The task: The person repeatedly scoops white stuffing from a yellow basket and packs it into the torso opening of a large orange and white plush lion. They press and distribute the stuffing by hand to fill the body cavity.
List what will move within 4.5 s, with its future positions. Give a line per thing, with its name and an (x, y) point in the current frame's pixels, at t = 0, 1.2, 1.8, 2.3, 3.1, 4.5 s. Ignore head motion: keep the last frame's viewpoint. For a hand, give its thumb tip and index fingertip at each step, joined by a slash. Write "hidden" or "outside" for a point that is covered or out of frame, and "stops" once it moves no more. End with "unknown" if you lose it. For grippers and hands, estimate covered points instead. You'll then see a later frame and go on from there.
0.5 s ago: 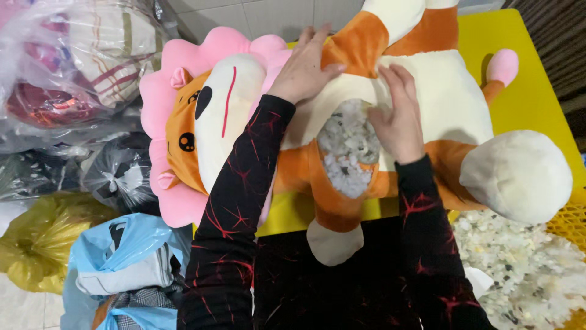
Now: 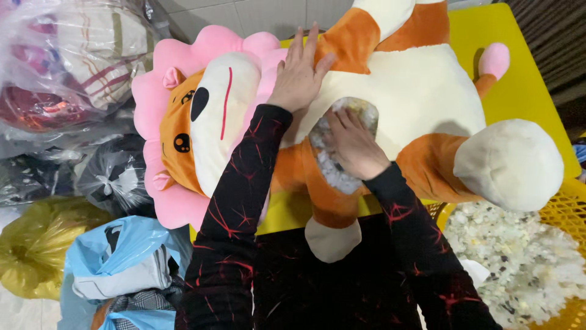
orange and white plush lion: (348, 115) (339, 118) (339, 118) (328, 107) (333, 109) (329, 103)
left hand: (331, 62)/(313, 29) (344, 127)/(341, 101) (350, 106)/(337, 94) (343, 101)/(331, 83) (331, 81)/(333, 77) (337, 88)/(328, 84)
right hand: (328, 138)/(329, 113) (367, 150)/(359, 119) (359, 147)/(359, 114) (338, 114)/(335, 90) (331, 106)/(330, 93) (337, 92)/(338, 88)

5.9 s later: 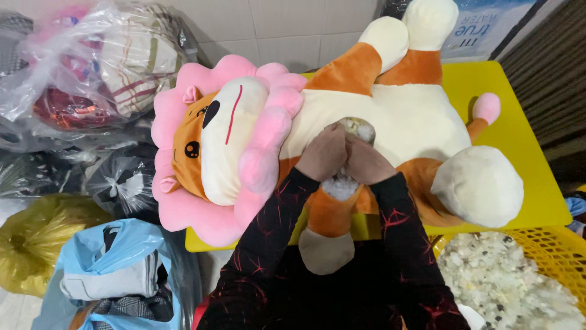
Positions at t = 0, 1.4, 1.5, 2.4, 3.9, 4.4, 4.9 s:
orange and white plush lion: (334, 128) (338, 136) (337, 136) (337, 136) (346, 144) (325, 163) (325, 163)
left hand: (340, 141)/(341, 128) (319, 117)/(307, 97) (321, 125)/(310, 100) (355, 144)/(352, 133) (367, 194)/(376, 173) (467, 311)/(485, 291) (455, 309)/(469, 294)
right hand: (345, 157)/(336, 132) (348, 138)/(341, 129) (355, 154)/(344, 135) (367, 163)/(360, 159) (397, 217)/(391, 201) (485, 319)/(525, 312) (425, 298)/(432, 285)

